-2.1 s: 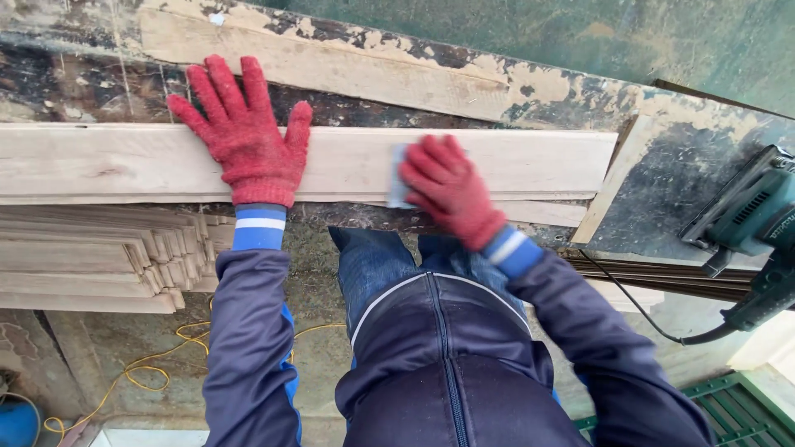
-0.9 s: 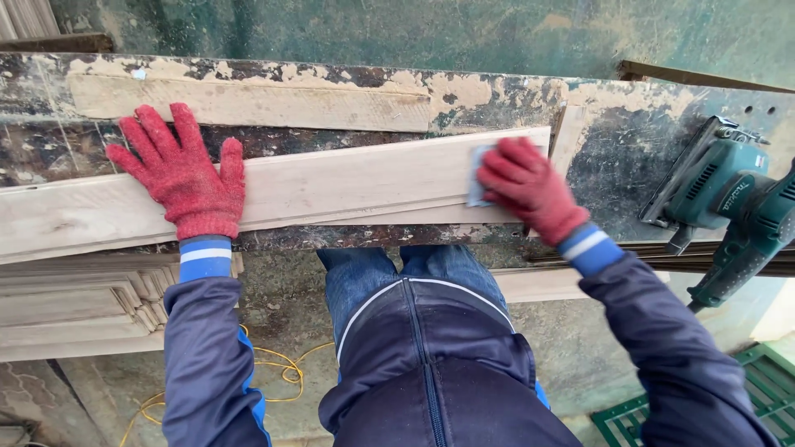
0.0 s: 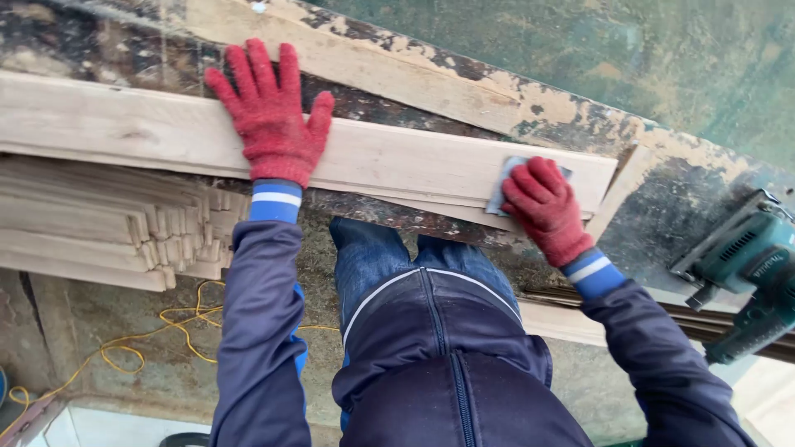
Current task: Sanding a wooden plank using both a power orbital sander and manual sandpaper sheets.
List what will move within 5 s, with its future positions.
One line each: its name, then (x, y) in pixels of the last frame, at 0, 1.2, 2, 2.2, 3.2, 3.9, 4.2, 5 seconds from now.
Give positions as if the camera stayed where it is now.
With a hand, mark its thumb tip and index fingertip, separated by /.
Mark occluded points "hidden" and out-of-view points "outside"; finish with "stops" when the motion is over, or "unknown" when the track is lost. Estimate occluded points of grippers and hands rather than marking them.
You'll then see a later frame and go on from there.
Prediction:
long pale wooden plank: (280, 143) (335, 153) (271, 157) (153, 119) (254, 157) (316, 194) (308, 198) (259, 172)
blue-grey sandpaper sheet: (522, 186) (407, 199) (444, 257) (407, 272) (513, 210) (509, 233) (381, 215) (188, 187)
left hand: (331, 97)/(288, 42) (241, 173)/(242, 123) (176, 246)/(150, 238) (125, 218)/(96, 223) (324, 186)/(338, 179) (353, 232)/(364, 242) (149, 215)/(147, 203) (16, 135)/outside
right hand: (504, 204)/(505, 181) (398, 225)/(402, 201) (451, 265)/(458, 250) (417, 284)/(420, 267) (481, 228)/(483, 208) (500, 256)/(494, 238) (383, 250)/(376, 219) (194, 213)/(177, 189)

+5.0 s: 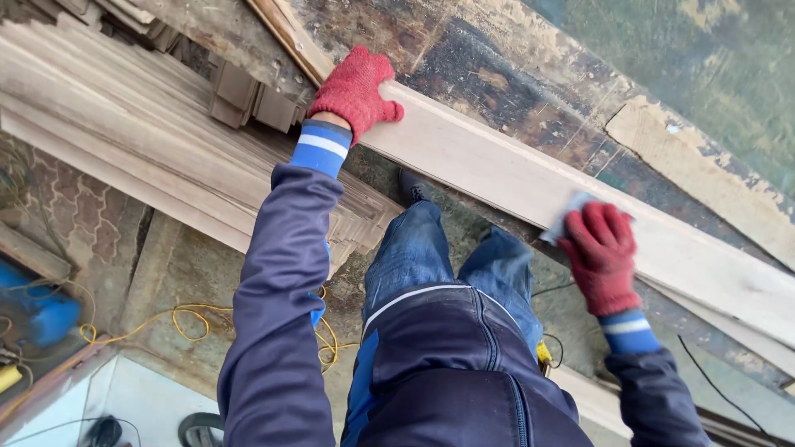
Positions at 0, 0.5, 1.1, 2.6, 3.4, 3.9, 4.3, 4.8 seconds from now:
long pale wooden plank: (602, 221) (571, 220) (554, 199) (615, 232) (633, 242) (643, 238) stops
blue-grey sandpaper sheet: (575, 219) (474, 176) (423, 139) (642, 253) (617, 244) (700, 276) (698, 280) (712, 292)
left hand: (397, 114)/(387, 76) (397, 104)/(394, 84) (387, 85)/(391, 93) (557, 146)/(573, 104) (562, 156)/(573, 114) (567, 149)/(569, 108) (575, 152)/(579, 112) (696, 232)/(722, 192)
right hand: (555, 239)/(567, 217) (454, 195)/(463, 170) (400, 162)/(408, 136) (617, 262)/(635, 247) (610, 261)/(619, 241) (679, 286)/(695, 267) (682, 291)/(701, 274) (700, 301)/(710, 282)

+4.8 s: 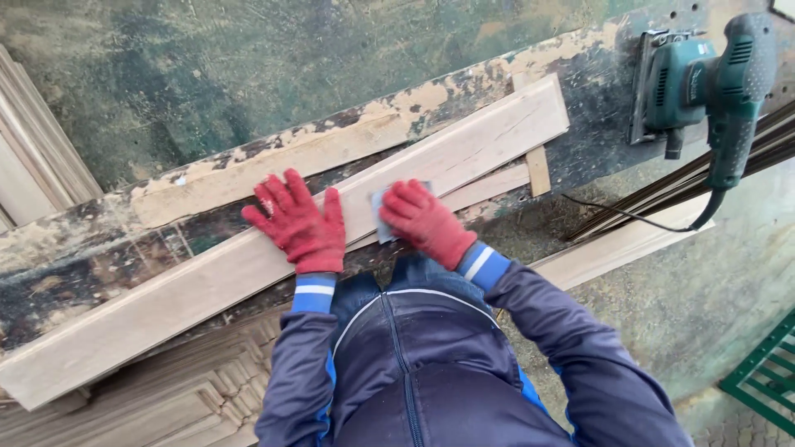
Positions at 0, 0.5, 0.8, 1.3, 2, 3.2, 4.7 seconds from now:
long pale wooden plank: (298, 236) (310, 234) (309, 233) (306, 227) (303, 231) (286, 235) (314, 242)
blue-grey sandpaper sheet: (389, 209) (515, 139) (484, 156) (551, 122) (588, 115) (446, 146) (415, 212)
left hand: (325, 190)/(278, 168) (347, 189)/(312, 161) (343, 188)/(309, 161) (344, 184)/(312, 156) (341, 184)/(309, 158) (342, 184)/(306, 160) (177, 296)/(116, 321)
right hand: (387, 226)/(381, 204) (507, 161)/(504, 139) (485, 175)/(477, 155) (537, 145)/(512, 140) (575, 126)/(581, 105) (432, 196)/(442, 144) (412, 258)/(402, 208)

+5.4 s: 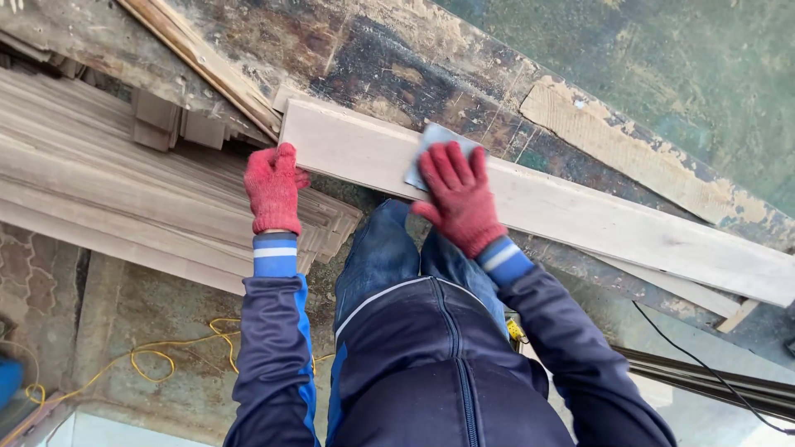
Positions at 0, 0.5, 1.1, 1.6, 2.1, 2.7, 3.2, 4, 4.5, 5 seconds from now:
long pale wooden plank: (540, 205) (540, 202) (540, 203) (525, 197) (519, 197) (542, 201) (565, 219) (577, 220) (595, 218) (538, 209)
blue-grey sandpaper sheet: (439, 155) (445, 162) (460, 196) (387, 181) (338, 171) (319, 151) (446, 176) (521, 200) (607, 235) (365, 155)
left hand: (286, 141)/(282, 149) (284, 144)/(284, 147) (296, 159)/(295, 162) (285, 160)/(285, 165) (286, 159)/(289, 161) (288, 159)/(295, 162) (300, 167)/(304, 170) (299, 155)/(302, 160) (297, 156)/(299, 160) (302, 160)/(305, 163)
right hand: (409, 214)/(426, 155) (409, 218)/(426, 167) (449, 203)/(449, 171) (379, 188)/(375, 151) (322, 189)/(315, 151) (297, 179)/(281, 141) (420, 183)/(431, 144) (501, 200)/(526, 167) (570, 242)/(591, 211) (336, 180)/(331, 140)

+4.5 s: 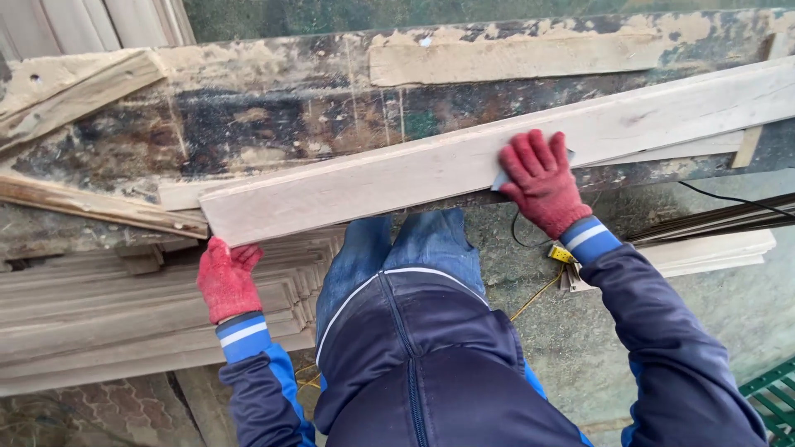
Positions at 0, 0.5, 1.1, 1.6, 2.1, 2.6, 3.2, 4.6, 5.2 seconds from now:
long pale wooden plank: (522, 149) (467, 166) (496, 162) (501, 148) (508, 149) (493, 154) (499, 149) (510, 154) (500, 159)
blue-grey sandpaper sheet: (524, 168) (249, 216) (532, 174) (616, 155) (546, 153) (639, 148) (650, 126) (765, 97) hidden
left hand: (211, 239)/(218, 240) (223, 237)/(228, 237) (220, 218)/(174, 218) (441, 117)/(401, 92) (440, 122)/(402, 95) (431, 126)/(406, 96) (430, 121)/(387, 97) (394, 147)/(352, 154) (413, 229)/(398, 230)
right hand: (493, 192)/(498, 152) (239, 250)/(208, 221) (503, 192)/(506, 155) (594, 171)/(596, 135) (531, 183)/(525, 147) (629, 150)/(652, 114) (619, 132)/(627, 96) (759, 103)/(792, 78) (703, 127)/(685, 139)

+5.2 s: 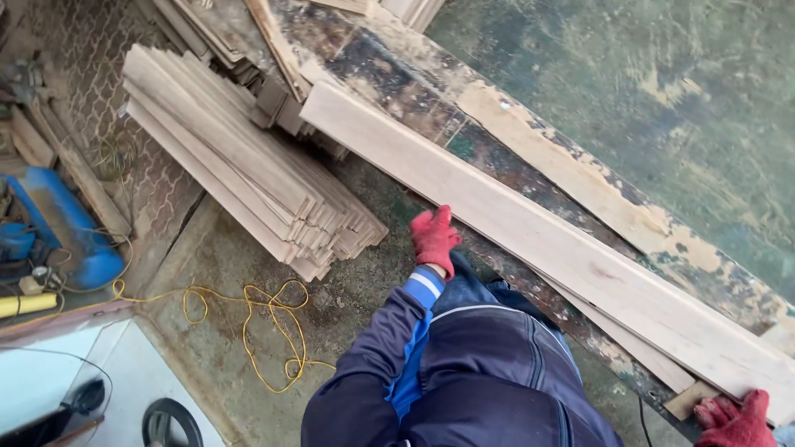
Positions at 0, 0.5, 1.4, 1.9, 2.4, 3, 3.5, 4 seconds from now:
long pale wooden plank: (553, 248) (533, 239) (527, 243) (527, 247) (527, 252) (560, 207) (564, 208) (693, 444)
blue-grey sandpaper sheet: hidden hidden outside hidden hidden (654, 324) (699, 319) (640, 346)
left hand: (444, 209)/(434, 210) (466, 199)/(469, 216) (387, 220)/(383, 225) (327, 194)/(340, 193) (301, 146)/(318, 150) (338, 71)/(353, 69) (303, 60)/(316, 47) (332, 38)/(430, 32)
right hand: (766, 387)/(741, 390) (756, 424)/(737, 415) outside unknown

